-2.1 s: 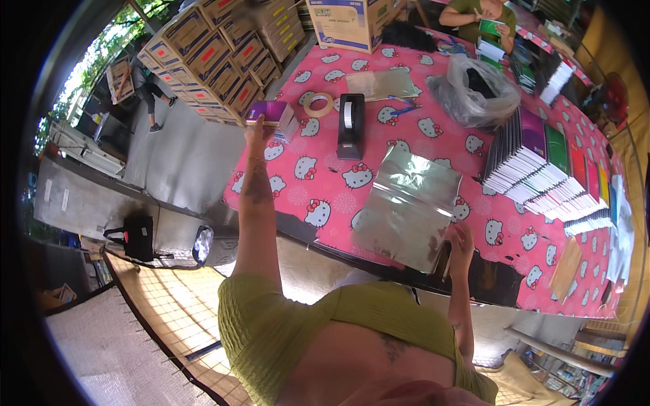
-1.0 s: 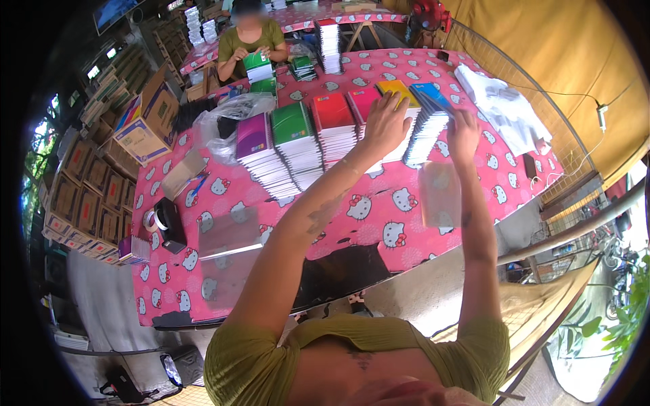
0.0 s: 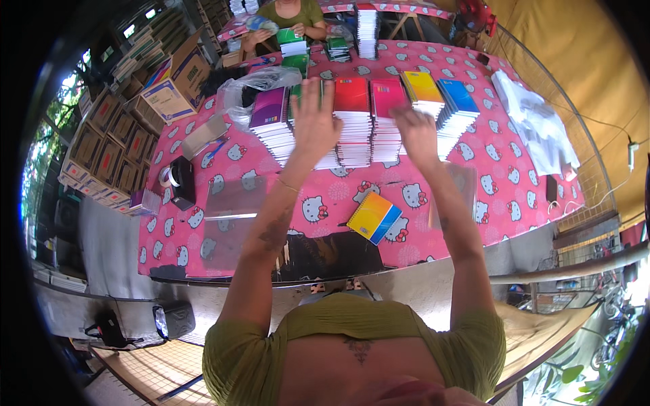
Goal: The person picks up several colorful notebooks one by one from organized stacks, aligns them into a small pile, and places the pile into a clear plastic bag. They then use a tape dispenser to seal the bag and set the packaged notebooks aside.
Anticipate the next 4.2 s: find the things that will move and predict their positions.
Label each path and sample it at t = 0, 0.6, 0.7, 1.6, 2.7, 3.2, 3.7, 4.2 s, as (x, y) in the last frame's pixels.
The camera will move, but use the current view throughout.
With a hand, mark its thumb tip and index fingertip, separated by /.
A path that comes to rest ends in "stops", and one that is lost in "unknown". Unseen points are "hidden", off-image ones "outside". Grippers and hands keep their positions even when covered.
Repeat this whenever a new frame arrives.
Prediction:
pink spiral notebook: (389, 97) (378, 214) (378, 214) hidden hidden hidden hidden hidden
green spiral notebook: (308, 98) (360, 191) (365, 215) hidden hidden hidden hidden hidden
red spiral notebook: (351, 94) (351, 94) (351, 94) (356, 230) (345, 235) (345, 235) hidden hidden
blue spiral notebook: (458, 95) (458, 95) (458, 95) (458, 95) (393, 212) (384, 207) hidden hidden
yellow spiral notebook: (421, 86) (421, 86) (421, 86) (421, 86) (369, 227) (366, 225) hidden hidden
purple spiral notebook: (268, 107) (268, 107) (268, 107) (268, 107) (268, 107) (292, 131) (353, 223) (331, 242)
bundle of colorful notebooks: hidden hidden hidden hidden hidden hidden (354, 229) (330, 247)
left hand: (335, 113)/(332, 86) (352, 226)/(357, 212) (360, 241)/(361, 223) (388, 203)/(371, 203) (371, 184)/(376, 166) (301, 156)/(298, 142) (346, 214)/(339, 208) (316, 260)/(325, 246)
right hand: (401, 127)/(394, 111) (393, 197)/(397, 187) (401, 165)/(410, 148) (405, 179)/(399, 171) (388, 217)/(397, 210) (380, 213)/(386, 205) (360, 212)/(362, 209) (332, 228)/(326, 229)

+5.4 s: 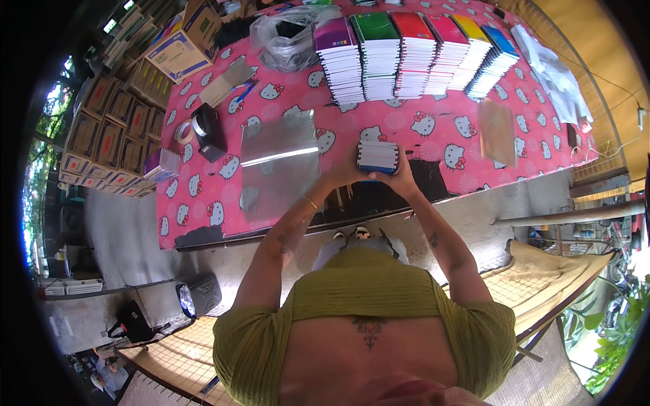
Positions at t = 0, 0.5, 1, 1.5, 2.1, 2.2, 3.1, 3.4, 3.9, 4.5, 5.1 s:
bundle of colorful notebooks: (378, 159) (386, 161) (359, 163) (277, 158) stops
clear plastic wrapping sheet: (279, 163) (279, 163) (279, 163) (279, 163) (279, 163) (279, 163) (275, 167) (270, 156) (272, 151) (278, 146) (278, 146)
left hand: (377, 178)/(370, 145) (397, 180)/(385, 132) (364, 170)/(340, 142) (270, 147)/(263, 150) (255, 152)/(261, 159) (255, 154)/(262, 158) (262, 199)/(260, 195) (247, 164)/(250, 165) (236, 165)/(239, 159) (325, 155)/(307, 156) (284, 126)/(286, 121)
right hand: (370, 174)/(386, 144) (371, 172)/(384, 144) (360, 179)/(366, 141) (316, 169)/(311, 140) (304, 146)/(307, 150) (306, 145)/(308, 148) (305, 182)/(302, 179) (295, 165)/(293, 149) (268, 189)/(268, 165) stops

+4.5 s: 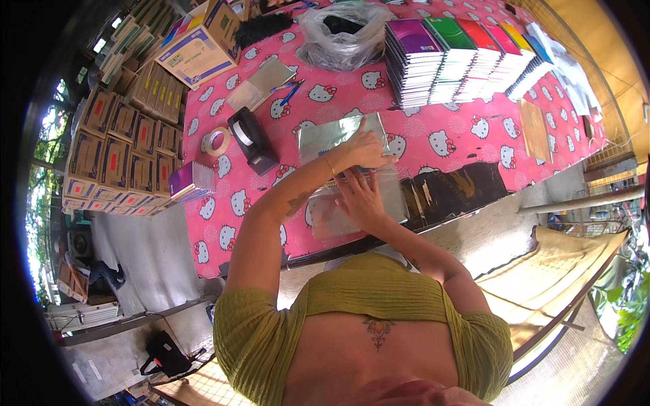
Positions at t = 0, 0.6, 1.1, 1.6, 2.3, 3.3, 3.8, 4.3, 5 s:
clear plastic wrapping sheet: (346, 154) (342, 155) (344, 158) (344, 166) (345, 165) (341, 166) (343, 166) (342, 167) (348, 179)
left hand: (396, 162)/(371, 163) (338, 132)/(339, 126) (335, 139)/(337, 134) (345, 169)/(347, 162) (336, 181)/(331, 164) (252, 172)/(250, 175) (344, 165)/(332, 174) (363, 178)/(356, 164) (249, 155)/(250, 155)
right hand: (340, 201)/(337, 175) (341, 200)/(336, 176) (344, 198)/(337, 175) (341, 199)/(336, 176) (361, 181)/(352, 161) (359, 182)/(353, 165) (358, 185)/(353, 168) (350, 134)/(350, 139) (355, 158)/(348, 147)

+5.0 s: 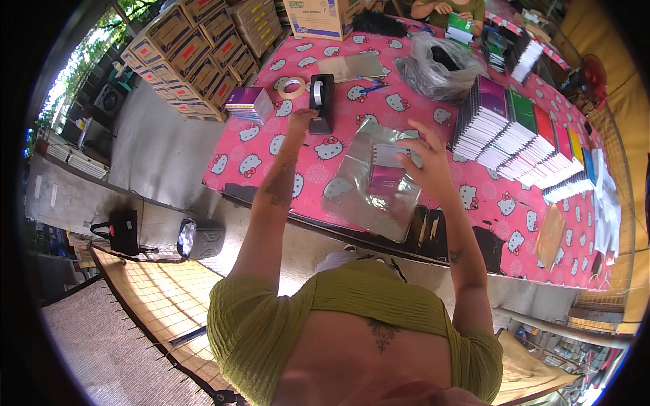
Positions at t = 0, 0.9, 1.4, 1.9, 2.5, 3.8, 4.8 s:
left hand: (317, 113)/(317, 114) (374, 142)/(379, 138) (402, 147)/(405, 123) (384, 159)/(387, 141) (388, 169)/(393, 152) (317, 115)/(317, 114) (396, 142)/(393, 134)
right hand: (402, 158)/(402, 147) (397, 158)/(411, 135) (397, 179)/(395, 158) (400, 155)/(398, 139) (403, 157)/(399, 145) (396, 154)/(407, 142) (400, 153)/(410, 142)

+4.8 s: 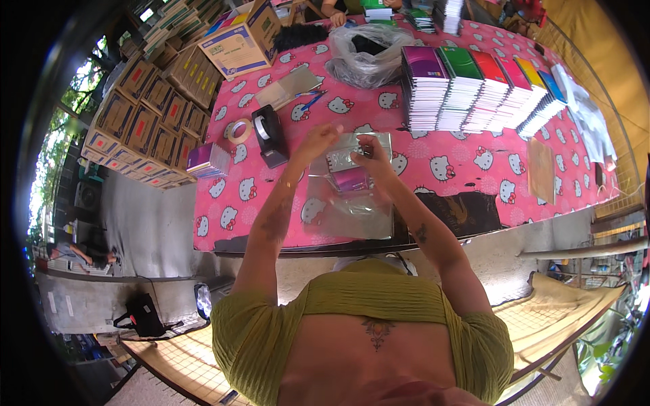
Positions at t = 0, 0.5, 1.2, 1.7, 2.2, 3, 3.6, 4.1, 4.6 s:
bundle of colorful notebooks: (348, 171) (357, 169) (331, 200) (336, 198) (340, 196) (351, 195) (349, 196) (361, 192) (378, 181)
clear plastic wrapping sheet: (348, 171) (357, 169) (331, 200) (336, 198) (340, 193) (351, 191) (349, 193) (361, 190) (378, 181)
left hand: (346, 146)/(341, 139) (350, 178)/(333, 158) (266, 151)/(263, 151) (271, 157)/(269, 155) (331, 166)/(334, 161) (346, 161)/(346, 144) (354, 184)/(353, 172) (362, 163)/(354, 162) (274, 140)/(265, 138)
right hand: (353, 155)/(359, 139) (370, 173)/(361, 169) (345, 178)/(344, 161) (345, 185)/(344, 172) (360, 175)/(365, 150) (362, 156)/(362, 144) (368, 184)/(362, 160) (366, 177)/(364, 155) (357, 172)/(357, 154)

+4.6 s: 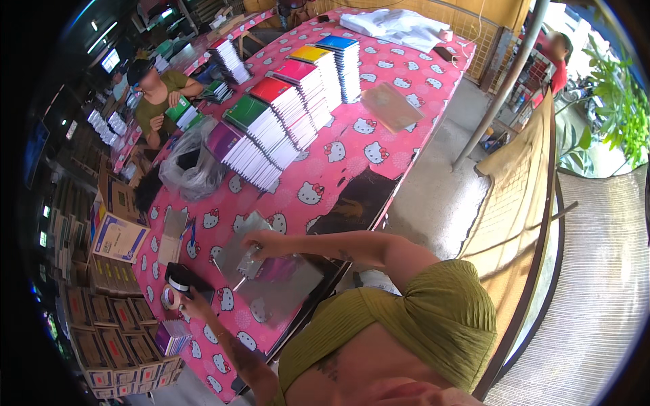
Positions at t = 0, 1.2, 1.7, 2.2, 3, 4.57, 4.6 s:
bundle of colorful notebooks: (253, 263) (256, 275) (241, 281) (153, 343) (155, 329) stops
clear plastic wrapping sheet: (253, 263) (255, 274) (241, 281) (153, 343) (155, 329) stops
yellow spiral notebook: (310, 54) (310, 54) (310, 54) (310, 54) (310, 54) (336, 63) (342, 79)
left hand: (193, 284)/(187, 288) (246, 257)/(247, 258) (262, 281)/(236, 275) (152, 339)/(165, 346) (244, 158)/(234, 150) (275, 103)/(271, 92) (275, 102)/(271, 92)
right hand: (255, 259)/(243, 246) (256, 260)/(243, 244) (265, 274)/(244, 245) (286, 237)/(281, 229) (344, 70)/(346, 45) (350, 71)/(345, 65) (357, 80)/(352, 75)

